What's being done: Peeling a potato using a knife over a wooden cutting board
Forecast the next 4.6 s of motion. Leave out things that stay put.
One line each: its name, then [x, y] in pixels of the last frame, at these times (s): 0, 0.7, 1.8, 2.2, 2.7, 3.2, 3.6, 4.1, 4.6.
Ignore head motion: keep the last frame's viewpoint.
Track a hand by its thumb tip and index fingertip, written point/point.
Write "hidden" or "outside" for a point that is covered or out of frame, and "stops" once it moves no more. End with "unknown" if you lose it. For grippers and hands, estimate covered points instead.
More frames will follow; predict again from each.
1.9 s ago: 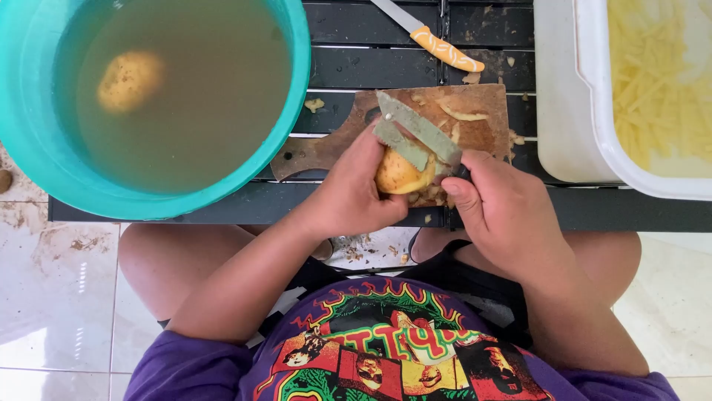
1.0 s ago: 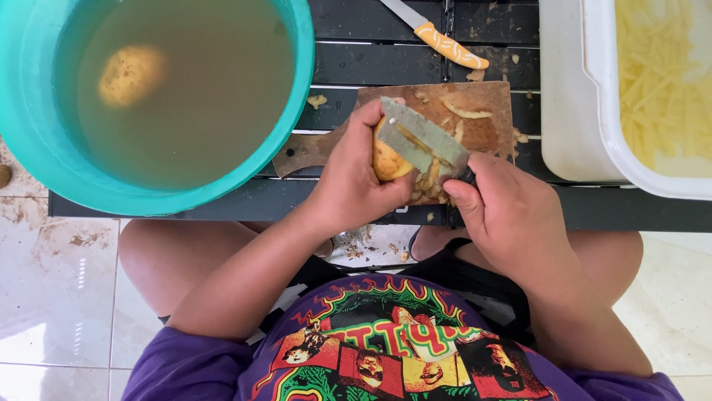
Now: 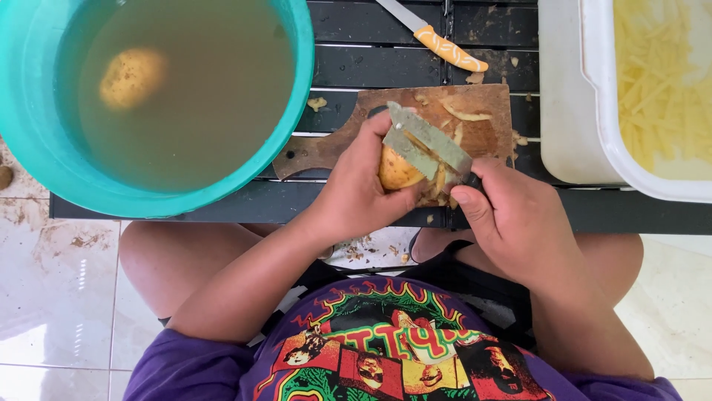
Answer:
partly peeled yellow potato: [404, 163] [401, 165] [390, 148] [394, 154] [393, 155] [381, 135] [366, 137] [380, 158] [390, 164]
wide slotted peeler knife with dark handle: [432, 145] [433, 145] [465, 113] [472, 120] [477, 116] [444, 107] [412, 141] [413, 141] [471, 118]
left hand: [421, 177]/[403, 109] [419, 180]/[398, 120] [388, 166]/[378, 123] [396, 173]/[384, 130] [420, 181]/[379, 122] [374, 159]/[390, 105] [347, 132]/[384, 109] [365, 155]/[398, 134] [375, 169]/[414, 139]
right hand: [459, 188]/[468, 180] [462, 187]/[468, 181] [500, 140]/[495, 169] [478, 144]/[517, 172] [474, 143]/[500, 158] [472, 165]/[475, 137] [447, 185]/[455, 161] [448, 186]/[454, 163] [488, 156]/[490, 152]

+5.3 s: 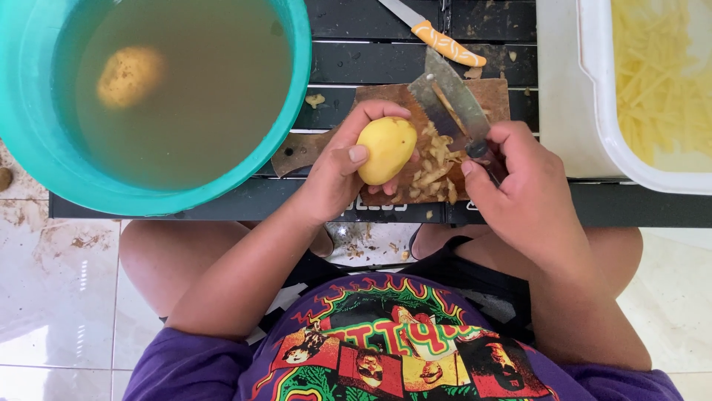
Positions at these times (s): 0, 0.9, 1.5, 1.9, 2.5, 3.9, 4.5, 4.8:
partly peeled yellow potato: [385, 149] [377, 155] [388, 154] [392, 161] [378, 133] [378, 144] [375, 142] [370, 135]
wide slotted peeler knife with dark handle: [454, 106] [405, 144] [487, 117] [480, 119] [488, 113] [401, 151] [397, 159] [398, 159]
left hand: [369, 150]/[405, 118] [362, 159]/[386, 126] [369, 168]/[397, 125] [375, 171]/[407, 134] [352, 115]/[383, 87] [354, 122]/[378, 115] [349, 117]/[369, 109] [343, 116]/[364, 105]
right hand: [472, 164]/[482, 145] [444, 192]/[446, 173] [461, 151]/[497, 163] [439, 159]/[476, 139] [445, 159]/[485, 144] [428, 191]/[438, 172] stops

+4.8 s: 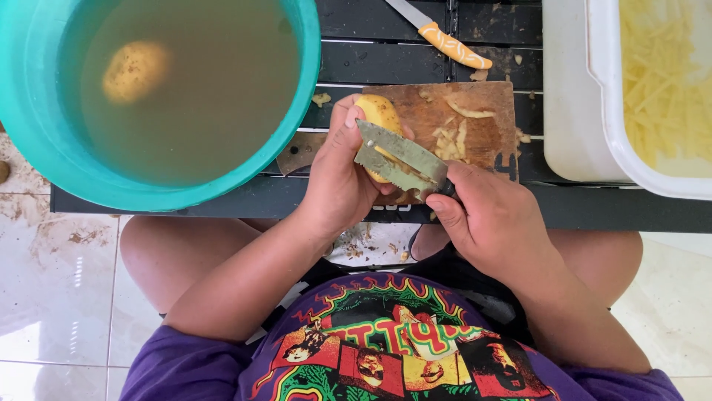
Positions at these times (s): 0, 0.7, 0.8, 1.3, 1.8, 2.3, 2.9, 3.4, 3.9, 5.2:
partly peeled yellow potato: [378, 136] [388, 150] [390, 153] [395, 158] [403, 156] [393, 160] [408, 173] [392, 145] [378, 133] [406, 167]
wide slotted peeler knife with dark handle: [405, 160] [405, 165] [405, 165] [410, 161] [401, 147] [393, 146] [410, 131] [495, 79] [407, 147] [415, 142]
left hand: [352, 116]/[372, 106] [366, 131]/[381, 115] [368, 139]/[382, 118] [367, 149]/[390, 116] [377, 130]/[394, 108] [363, 128]/[385, 127] [385, 154]/[402, 117] [371, 130]/[383, 116] [349, 100]/[381, 100] [389, 163]/[398, 129]
right hand: [433, 198]/[445, 177] [437, 201]/[442, 179] [436, 200]/[443, 179] [442, 200]/[445, 179] [431, 193]/[450, 176] [424, 193]/[442, 179] [440, 185]/[450, 171] [489, 127]/[514, 142] [438, 189]/[451, 175] [444, 195]/[452, 179]

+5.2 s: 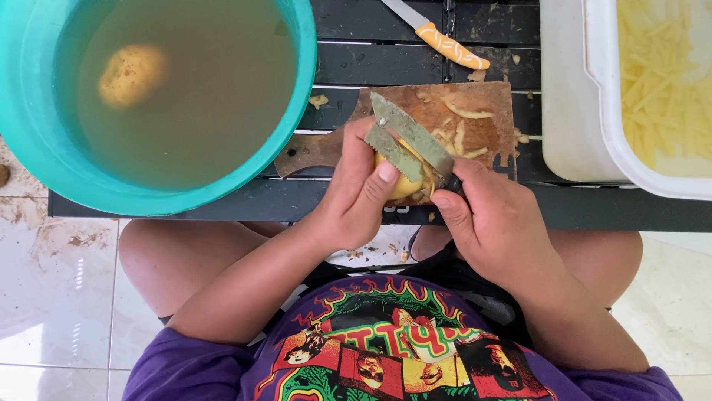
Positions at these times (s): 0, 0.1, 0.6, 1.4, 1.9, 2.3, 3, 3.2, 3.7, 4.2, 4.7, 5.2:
partly peeled yellow potato: [404, 169] [408, 176] [395, 151] [359, 117] [384, 147] [372, 139] [395, 177] [404, 179] [388, 163] [366, 121] [383, 138] [375, 127]
wide slotted peeler knife with dark handle: [413, 144] [417, 136] [466, 104] [389, 157] [390, 152] [390, 155] [402, 123] [436, 86] [482, 85] [403, 149] [396, 154] [399, 167]
left hand: [386, 166]/[395, 131] [391, 181]/[400, 152] [419, 178]/[387, 123] [330, 104]/[367, 99] [369, 132]/[383, 103] [349, 129]/[367, 92] [385, 171]/[406, 114] [390, 185]/[412, 135] [375, 167]/[392, 125] [344, 102]/[365, 93] [351, 117]/[379, 111] [341, 109]/[374, 101]
right hand: [442, 197]/[451, 181] [449, 193]/[450, 177] [481, 135]/[508, 157] [423, 192]/[431, 167] [427, 192]/[433, 171] [427, 194]/[433, 171] [442, 171]/[437, 163] [467, 130]/[463, 132] [453, 131]/[515, 145] [443, 190]/[448, 164] [433, 194]/[442, 171] [437, 201]/[450, 179]

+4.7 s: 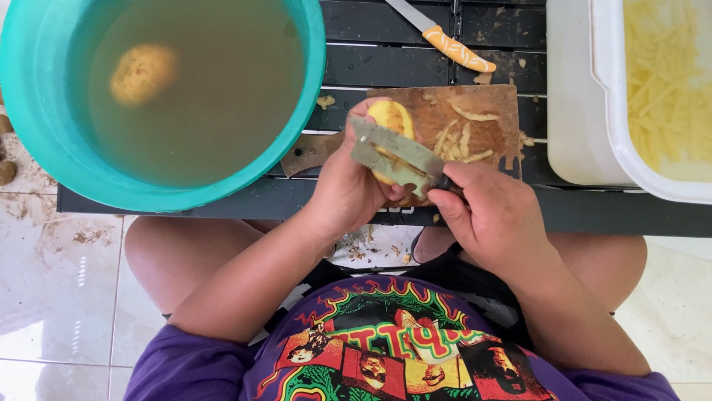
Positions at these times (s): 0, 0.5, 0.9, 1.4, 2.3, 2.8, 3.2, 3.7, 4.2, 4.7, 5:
partly peeled yellow potato: [389, 140] [382, 129] [406, 163] [387, 141] [398, 163] [403, 154] [417, 159] [379, 134] [384, 144] [404, 185] [416, 184]
wide slotted peeler knife with dark handle: [402, 156] [404, 169] [414, 149] [406, 161] [411, 147] [482, 75] [475, 78] [414, 137] [405, 156] [410, 144] [467, 98]
left hand: [359, 119]/[386, 113] [349, 111]/[381, 104] [382, 149]/[401, 119] [362, 124]/[383, 101] [373, 154]/[386, 114] [394, 160]/[396, 120] [414, 179]/[412, 128] [361, 111]/[385, 98] [361, 126]/[392, 104] [388, 167]/[409, 127] [402, 174]/[432, 145]
right hand: [439, 196]/[448, 173] [442, 202]/[455, 181] [451, 193]/[460, 171] [442, 203]/[456, 181] [451, 197]/[459, 174] [500, 131]/[517, 117] [464, 139]/[494, 118] [451, 196]/[464, 165] [441, 202]/[453, 180] [451, 200]/[466, 174] [485, 172]/[518, 143]

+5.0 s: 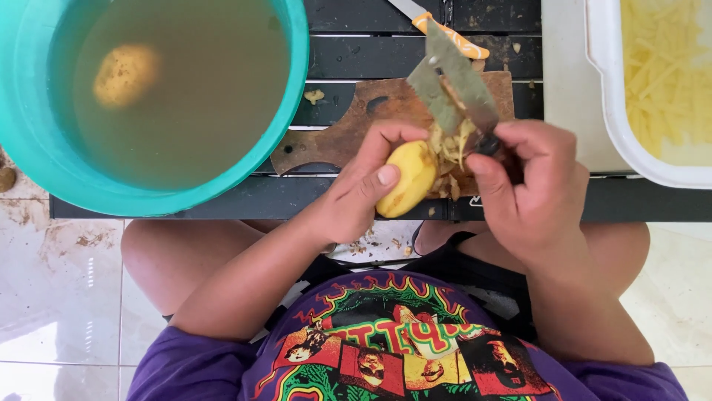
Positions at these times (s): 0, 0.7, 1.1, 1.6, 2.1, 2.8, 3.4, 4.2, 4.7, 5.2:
partly peeled yellow potato: [406, 178] [374, 129] [397, 132] [383, 121] [394, 145] [403, 151] [375, 111] [389, 127] [400, 140] [403, 156]
wide slotted peeler knife with dark handle: [457, 87] [471, 75] [457, 79] [403, 135] [424, 115] [510, 108] [433, 109] [417, 134] [414, 132] [428, 128]
left hand: [390, 168]/[422, 137] [355, 117]/[377, 85] [409, 163]/[370, 121] [405, 160]/[376, 82] [422, 168]/[396, 100] [421, 172]/[410, 110] [346, 102]/[371, 78] [366, 126]/[384, 85] [380, 141]/[395, 94] [388, 165]/[403, 113]
right hand: [478, 164]/[512, 132] [479, 140]/[514, 106] [460, 155]/[476, 141] [442, 176]/[454, 154] [459, 166]/[473, 145] [511, 129]/[507, 165] [458, 160]/[458, 151] [446, 184]/[461, 168] [443, 185]/[461, 172] [457, 184]/[463, 169]

